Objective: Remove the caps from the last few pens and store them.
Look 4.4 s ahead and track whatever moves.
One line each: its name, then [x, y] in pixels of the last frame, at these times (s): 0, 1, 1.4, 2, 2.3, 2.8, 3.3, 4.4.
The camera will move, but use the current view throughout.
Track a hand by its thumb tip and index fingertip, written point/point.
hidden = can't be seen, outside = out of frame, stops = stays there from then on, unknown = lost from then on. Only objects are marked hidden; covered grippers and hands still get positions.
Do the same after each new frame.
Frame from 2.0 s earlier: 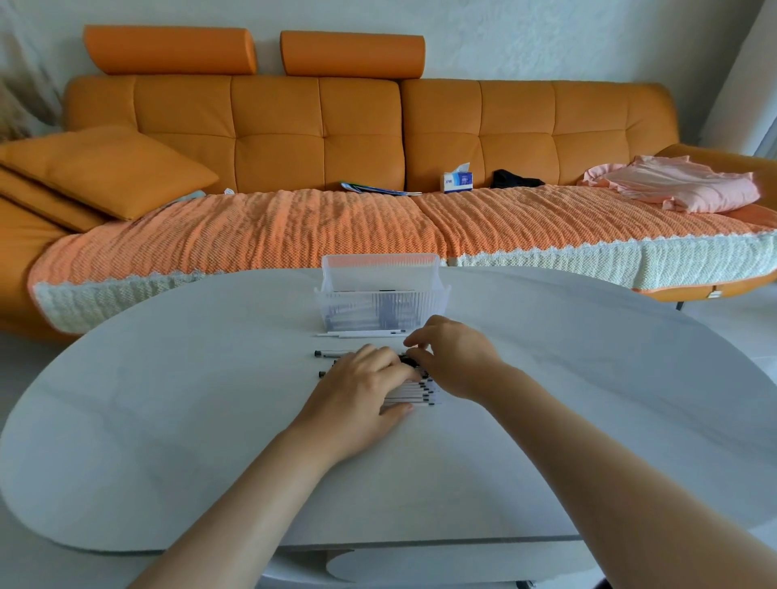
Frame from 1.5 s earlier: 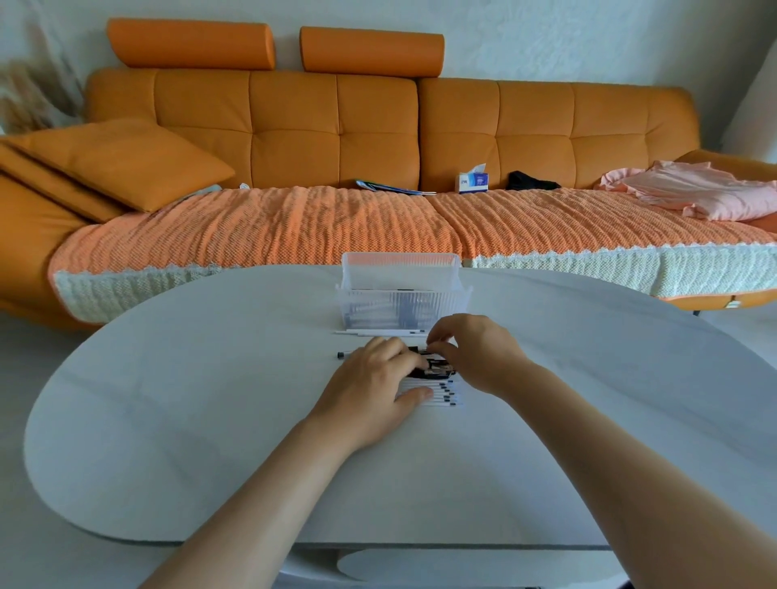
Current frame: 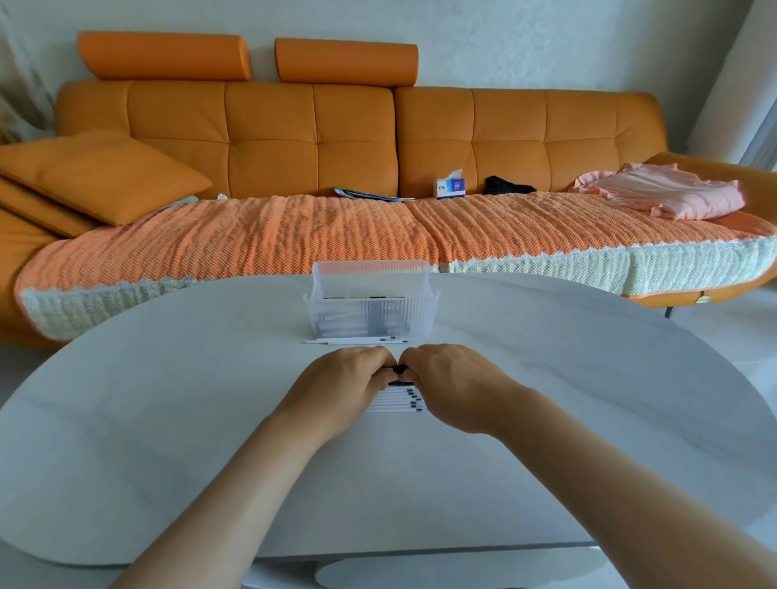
clear gel pen with black grip: [391, 368] [391, 361] [390, 364] [381, 368] [378, 369] [385, 370] [388, 371] [361, 383]
clear pen cap with black clip: [403, 368] [446, 374] [440, 376] stops
left hand: [391, 367]/[392, 370] [395, 362]/[393, 358] [393, 364]/[393, 362] [385, 366]/[385, 365] [388, 367]/[388, 367] [391, 365]/[389, 372] [384, 361]/[378, 384] [376, 386]/[378, 382]
right hand: [415, 373]/[418, 379] [446, 379]/[446, 373] [439, 366]/[436, 348] [410, 362]/[409, 372] [401, 377]/[403, 365] [401, 383]/[404, 362] [409, 369]/[413, 364] [415, 375]/[415, 380]

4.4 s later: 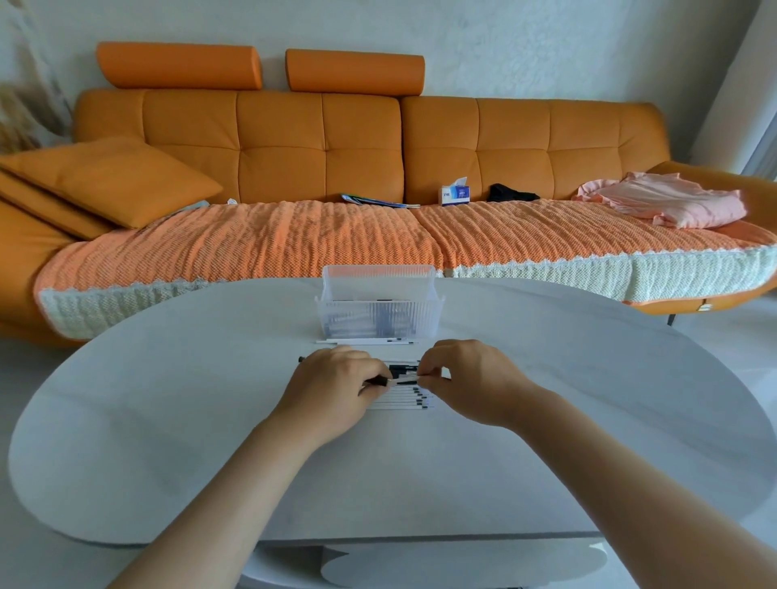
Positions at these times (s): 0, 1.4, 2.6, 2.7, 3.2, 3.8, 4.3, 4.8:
clear gel pen with black grip: [370, 380] [363, 387] [355, 352] [352, 351] [344, 344] stops
white pen refill: hidden [381, 347] [395, 348] [396, 347] [399, 341] [395, 340] [392, 349] [393, 340]
left hand: [384, 383]/[387, 379] [386, 398]/[386, 382] [373, 351]/[370, 344] [374, 348]/[371, 332] [352, 342]/[361, 338] [348, 341]/[356, 336] stops
right hand: [422, 373]/[422, 379] [418, 346]/[412, 348] [431, 344]/[414, 345] [441, 340]/[425, 344] [449, 336]/[436, 343] [440, 336]/[428, 338] [433, 346]/[421, 348] [438, 339]/[427, 341]

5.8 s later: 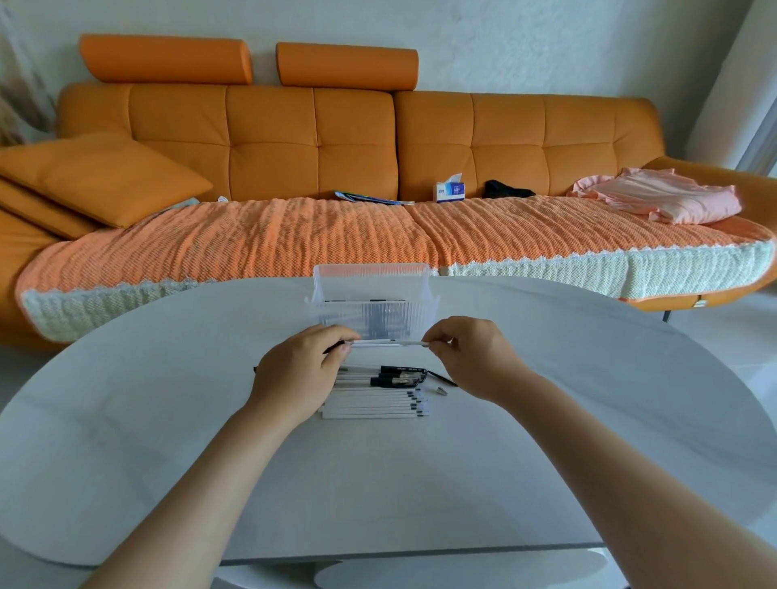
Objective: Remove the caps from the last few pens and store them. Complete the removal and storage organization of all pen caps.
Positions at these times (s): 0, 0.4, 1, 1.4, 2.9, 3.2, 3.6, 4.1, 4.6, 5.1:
clear gel pen with black grip: [333, 347] [331, 353] [341, 354] [345, 351] [364, 367] [376, 371] [393, 372] [408, 363] [392, 368] [387, 368]
white pen refill: [388, 344] [389, 346] [384, 350] [384, 348] [391, 366] hidden hidden hidden hidden hidden
left hand: [342, 343]/[356, 339] [346, 349]/[360, 339] [356, 351]/[368, 342] [350, 347]/[366, 346] [388, 366]/[385, 362] [401, 368]/[401, 363] [414, 371]/[411, 372] [411, 355]/[409, 364] [407, 369]/[404, 368] [403, 368]/[402, 368]
right hand: [435, 338]/[423, 341] [440, 341]/[428, 347] [426, 346]/[403, 355] [427, 346]/[404, 354] [407, 368]/[392, 360] [411, 367]/[411, 370] [424, 367]/[422, 376] [445, 367]/[448, 381] [445, 397]/[440, 390] [437, 388]/[437, 388]

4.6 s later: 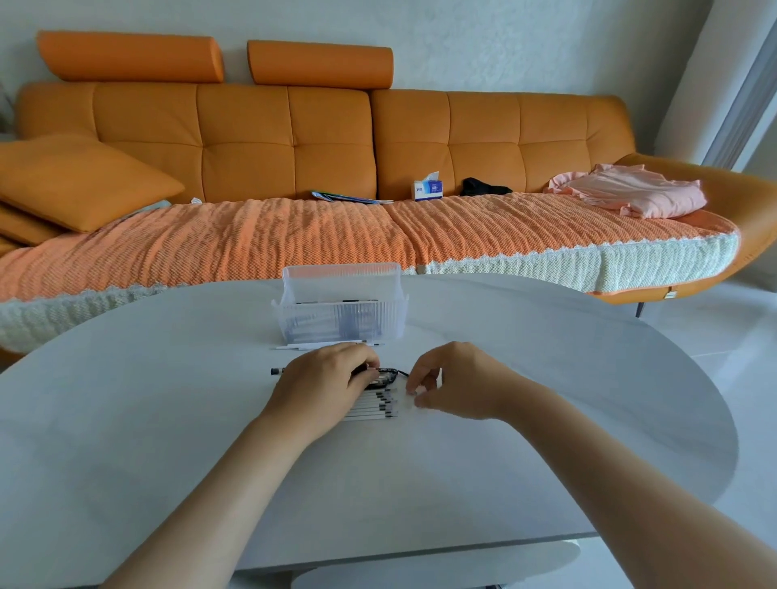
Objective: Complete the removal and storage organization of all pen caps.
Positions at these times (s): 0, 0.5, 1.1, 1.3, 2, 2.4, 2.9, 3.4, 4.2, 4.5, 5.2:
clear pen cap with black clip: [402, 373] [402, 373] hidden hidden hidden hidden hidden hidden [408, 374] [420, 364] [394, 355]
silver pen tip cone: [413, 392] [410, 391] [382, 367] [376, 366] [380, 371] [378, 372] [382, 373] [384, 374] [371, 356] [376, 361] hidden
left hand: [374, 369]/[372, 368] [371, 369]/[370, 369] [370, 368]/[371, 367] [374, 371]/[371, 358] [371, 375]/[370, 370] [371, 378]/[371, 373] [370, 377]/[368, 371] [370, 377]/[371, 372] [358, 356]/[359, 353] [363, 359]/[365, 358] [359, 357]/[368, 365]
right hand: [414, 396]/[408, 389] [407, 388]/[406, 388] [386, 367]/[383, 360] [380, 368]/[380, 365] [381, 367]/[381, 374] [376, 370]/[389, 383] [383, 370]/[388, 378] [384, 368]/[388, 381] [413, 374]/[414, 368] [425, 361]/[422, 357] [386, 354]/[381, 351]

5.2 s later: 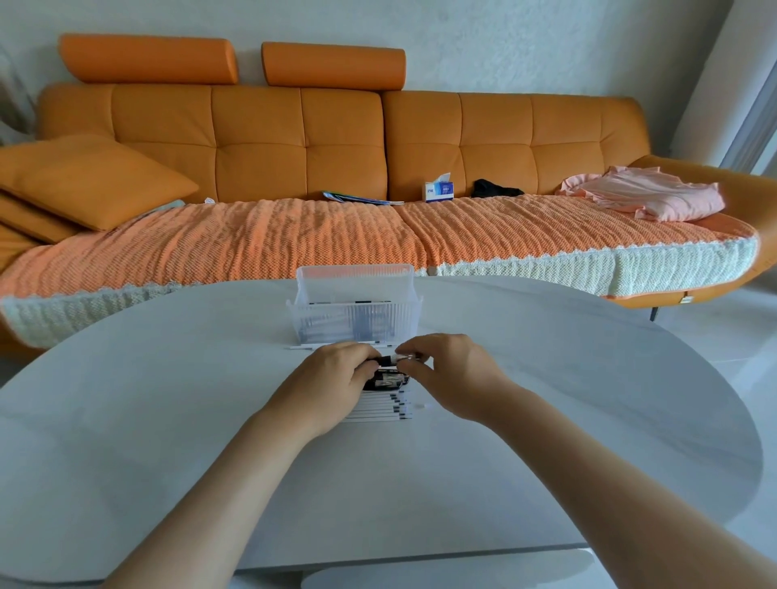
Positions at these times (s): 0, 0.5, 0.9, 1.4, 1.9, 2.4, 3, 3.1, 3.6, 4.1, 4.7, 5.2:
clear gel pen with black grip: [379, 361] [366, 367] [350, 350] [355, 294] [352, 302] stops
clear pen cap with black clip: [408, 357] [381, 367] hidden hidden hidden hidden hidden hidden hidden hidden hidden hidden
tiny translucent refill tip cover: [419, 406] [419, 406] [419, 406] [419, 406] [419, 406] [419, 406] [423, 413] [423, 413] [416, 383] [396, 373] [386, 371] [386, 376]
white pen refill: hidden hidden hidden hidden hidden hidden hidden hidden [392, 402] [378, 379] [370, 373] [375, 379]
left hand: [374, 358]/[382, 367] [363, 365]/[369, 364] [339, 348]/[339, 348] [328, 333]/[312, 290] [333, 330]/[320, 291] [350, 346]/[355, 333] [395, 422]/[381, 411] [396, 421]/[383, 411] [391, 400]/[382, 398] [375, 379]/[368, 384] [370, 371]/[362, 377] [376, 379]/[380, 384]
right hand: [401, 355]/[395, 353] [384, 362]/[394, 383] [362, 349]/[347, 339] [380, 280]/[366, 282] [349, 306]/[362, 323] [390, 335]/[372, 335] [425, 412]/[420, 401] [422, 411]/[418, 401] [422, 380]/[417, 383] [404, 377]/[400, 374] [393, 369]/[396, 366] [390, 370]/[396, 390]

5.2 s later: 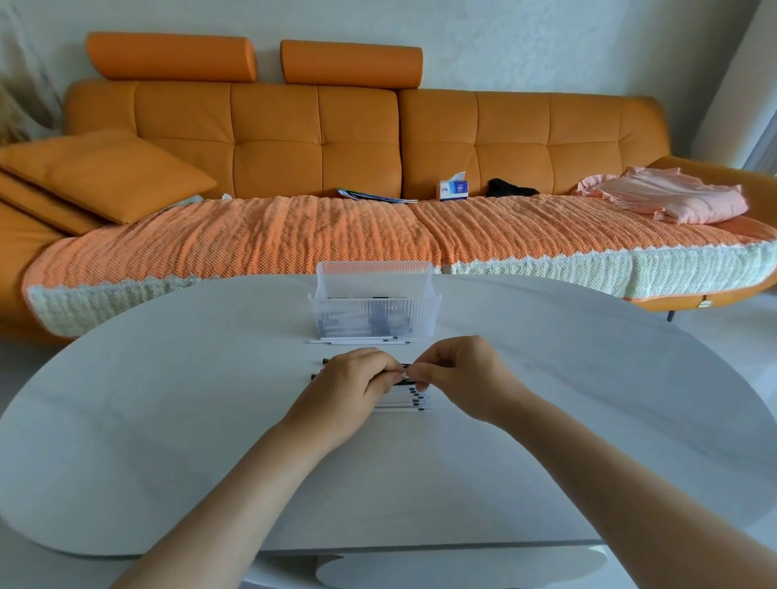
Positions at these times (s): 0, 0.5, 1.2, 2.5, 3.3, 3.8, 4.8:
white pen refill: [399, 372] [386, 412] [380, 414] stops
clear gel pen with black grip: [375, 365] [375, 365] [395, 354] [377, 357] [390, 365] [394, 370] [397, 370]
clear pen cap with black clip: [413, 367] [413, 367] [419, 353] [446, 362] hidden hidden hidden
left hand: [398, 372]/[401, 378] [397, 411]/[395, 413] [396, 378]/[393, 354] [374, 356]/[373, 354] [393, 366]/[396, 363] [392, 364]/[391, 367] [392, 363]/[390, 370]
right hand: [411, 365]/[417, 384] [424, 351]/[418, 355] [417, 348]/[416, 347] [455, 358]/[440, 361] [423, 362]/[414, 355] [411, 371]/[410, 366] [409, 363]/[408, 367]

